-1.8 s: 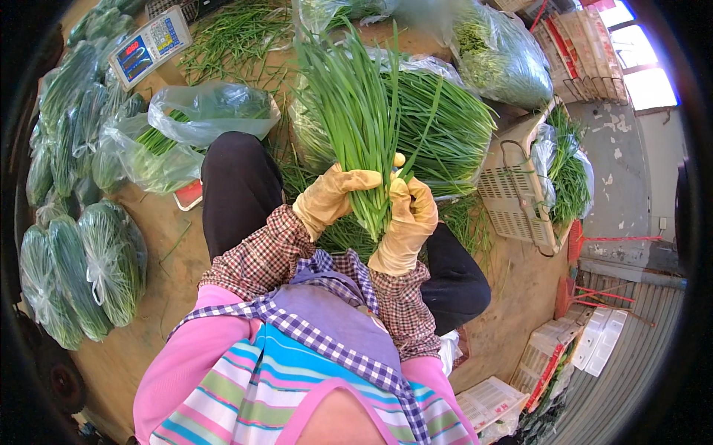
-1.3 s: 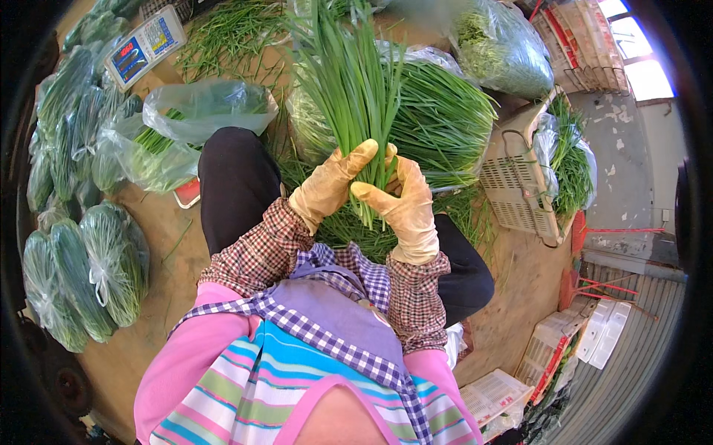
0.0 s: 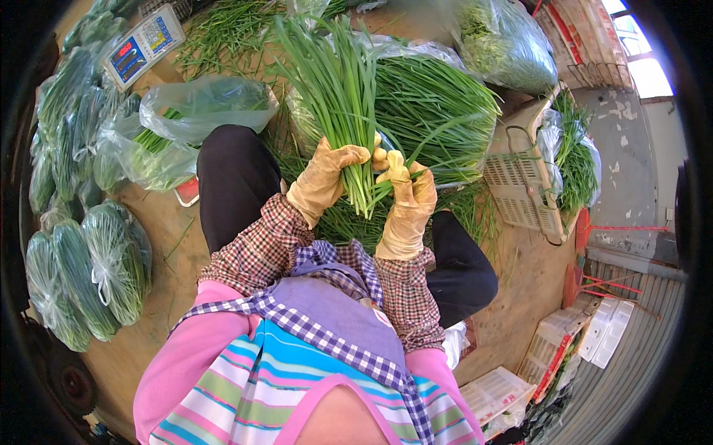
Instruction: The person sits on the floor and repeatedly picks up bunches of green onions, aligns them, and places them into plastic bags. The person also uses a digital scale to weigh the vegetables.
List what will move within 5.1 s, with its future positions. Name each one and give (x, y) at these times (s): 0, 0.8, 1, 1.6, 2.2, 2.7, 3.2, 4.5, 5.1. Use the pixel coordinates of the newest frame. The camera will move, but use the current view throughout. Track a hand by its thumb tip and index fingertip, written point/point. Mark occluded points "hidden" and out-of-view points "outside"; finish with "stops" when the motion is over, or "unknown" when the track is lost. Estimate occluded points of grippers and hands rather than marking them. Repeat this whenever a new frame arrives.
bunch of green onions: (340, 106) (415, 96) (397, 183) (216, 146) hidden hidden hidden hidden hidden
clear plastic bag partly filled with green onions: (184, 131) (184, 131) (174, 142) (195, 140) (188, 150) (178, 140) (175, 152) (178, 138) (178, 138)
left hand: (362, 154)/(374, 140) (376, 118)/(428, 71) (378, 129)/(504, 96) (185, 184)/(189, 147) (88, 188)/(93, 181) (166, 34)/(164, 16) (155, 84)/(139, 87) (424, 231)/(419, 228) (426, 223)/(423, 219)
right hand: (398, 167)/(402, 160) (318, 175)/(335, 146) (170, 143)/(195, 114) (250, 102)/(251, 91) (215, 110)/(218, 117) (192, 234)/(182, 221) (380, 167)/(375, 152) (437, 197)/(437, 163) (432, 181)/(432, 179)

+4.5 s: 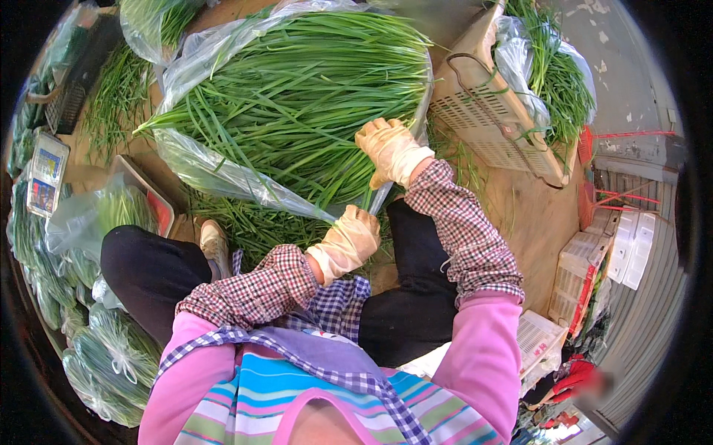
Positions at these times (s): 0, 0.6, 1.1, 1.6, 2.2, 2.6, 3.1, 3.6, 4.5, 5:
bunch of green onions: hidden (355, 174) (355, 187) (356, 204) (272, 248) (204, 233) (177, 215) (178, 192) (172, 191) (178, 191)
left hand: (369, 236)/(364, 232) (369, 225)/(365, 220) (360, 243)/(365, 230) (270, 249)/(274, 240) (199, 250)/(292, 240) (154, 232)/(216, 155) (149, 212)/(212, 155) (174, 178)/(187, 146) (197, 201)/(192, 166) (202, 207)/(196, 155)
right hand: (377, 185)/(365, 143) (373, 159)/(372, 156) (393, 214)/(388, 191) (368, 266)/(316, 229) (269, 233)/(224, 230) (207, 265)/(222, 218) (207, 259)/(180, 222) (383, 320)/(356, 282) (224, 222)/(236, 185) (249, 209)/(248, 188)

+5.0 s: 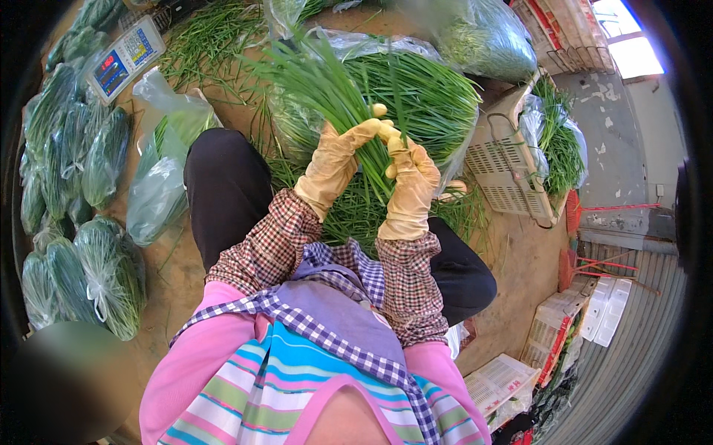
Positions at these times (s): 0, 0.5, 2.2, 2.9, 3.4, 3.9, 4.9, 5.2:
clear plastic bag partly filled with green onions: (165, 154) (165, 154) (165, 154) (165, 154) (165, 154) (165, 154) (165, 160) (157, 171)
bunch of green onions: (340, 111) (314, 110) (324, 85) (361, 91) (416, 132) (368, 124) (262, 118) (220, 98)
left hand: (373, 124)/(363, 97) (320, 91)/(316, 74) (371, 117)/(355, 72) (377, 141)/(391, 106) (338, 120)/(350, 143) (376, 183)/(403, 162) (249, 108)/(238, 50) (229, 87)/(217, 43)
right hand: (397, 141)/(391, 133) (381, 249)/(402, 211) (351, 181)/(395, 132) (339, 192)/(351, 166) (418, 186)/(385, 202) (393, 203)/(358, 183) (168, 94)/(202, 49) (191, 112)/(204, 85)

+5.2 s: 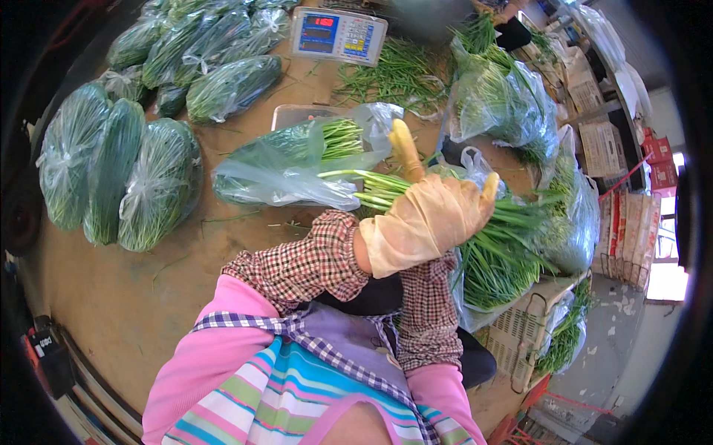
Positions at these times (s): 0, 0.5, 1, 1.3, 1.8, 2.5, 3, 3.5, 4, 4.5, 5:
clear plastic bag partly filled with green onions: (303, 161) (299, 159) (317, 167) (320, 167) (296, 167) (298, 127) (293, 133) stops
bunch of green onions: (457, 209) (429, 172) (355, 162) (324, 162) hidden hidden hidden hidden hidden hidden hidden
bunch of green onions: hidden hidden hidden hidden hidden hidden hidden hidden (506, 245) (485, 259) (470, 259)
left hand: (466, 207)/(489, 177) (426, 160)/(462, 121) (321, 171)/(323, 162) (282, 169)/(301, 153) (192, 178)/(178, 158) (191, 12)/(204, 0) (259, 34)/(256, 7) (469, 268)/(481, 260) (467, 274)/(480, 265) (468, 265)/(473, 276) (443, 243)/(458, 265)
right hand: (395, 166)/(408, 148) (395, 159)/(402, 146) (419, 147)/(410, 141) (416, 144)/(409, 139) (399, 133)/(393, 128) (454, 109)/(450, 97) (452, 247)/(449, 241) (513, 278)/(537, 259) (505, 282)/(522, 271) (472, 305)/(496, 291) (483, 291)/(473, 296)

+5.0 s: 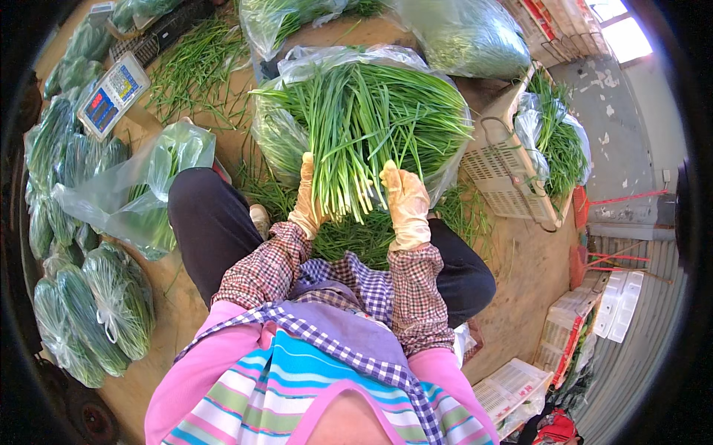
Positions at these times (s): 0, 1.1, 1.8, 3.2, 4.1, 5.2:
bunch of green onions: (348, 145) (329, 143) (337, 145) (330, 141) (327, 150) (337, 149)
left hand: (305, 156)/(350, 158) (338, 177)/(346, 175) (343, 174)/(351, 167) (326, 174)/(342, 172) (323, 173)/(338, 169) (303, 157)/(351, 159)
right hand: (385, 166)/(389, 177) (395, 197)/(412, 196) (396, 140)/(400, 144) (324, 203)/(338, 210) (351, 183)/(360, 164) (376, 194)/(361, 200)

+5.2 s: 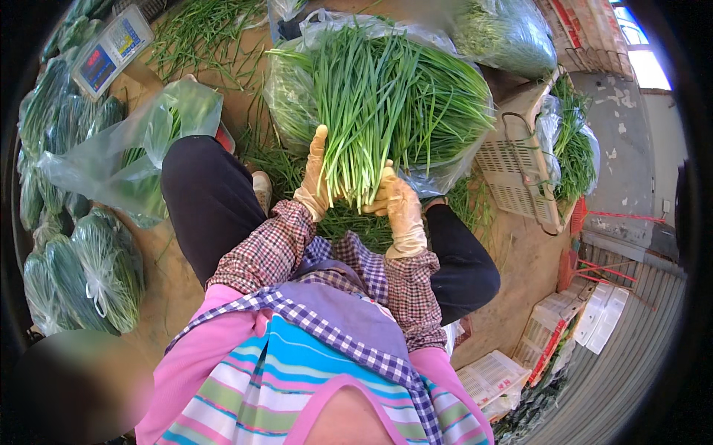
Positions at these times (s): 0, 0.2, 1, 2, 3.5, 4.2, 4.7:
bunch of green onions: (356, 122) (354, 124) (350, 117) (426, 132) (372, 153) (360, 135) (326, 117)
left hand: (319, 127)/(370, 134) (319, 123)/(371, 131) (351, 147)/(369, 147) (359, 110)/(413, 118) (301, 101)/(410, 93) (319, 100)/(391, 97) (309, 81)/(321, 74)
right hand: (393, 174)/(376, 179) (397, 181)/(406, 171) (413, 207)/(426, 202) (421, 203)/(392, 158) (406, 213)/(396, 178) (431, 127)/(428, 112) (553, 248)/(548, 244)

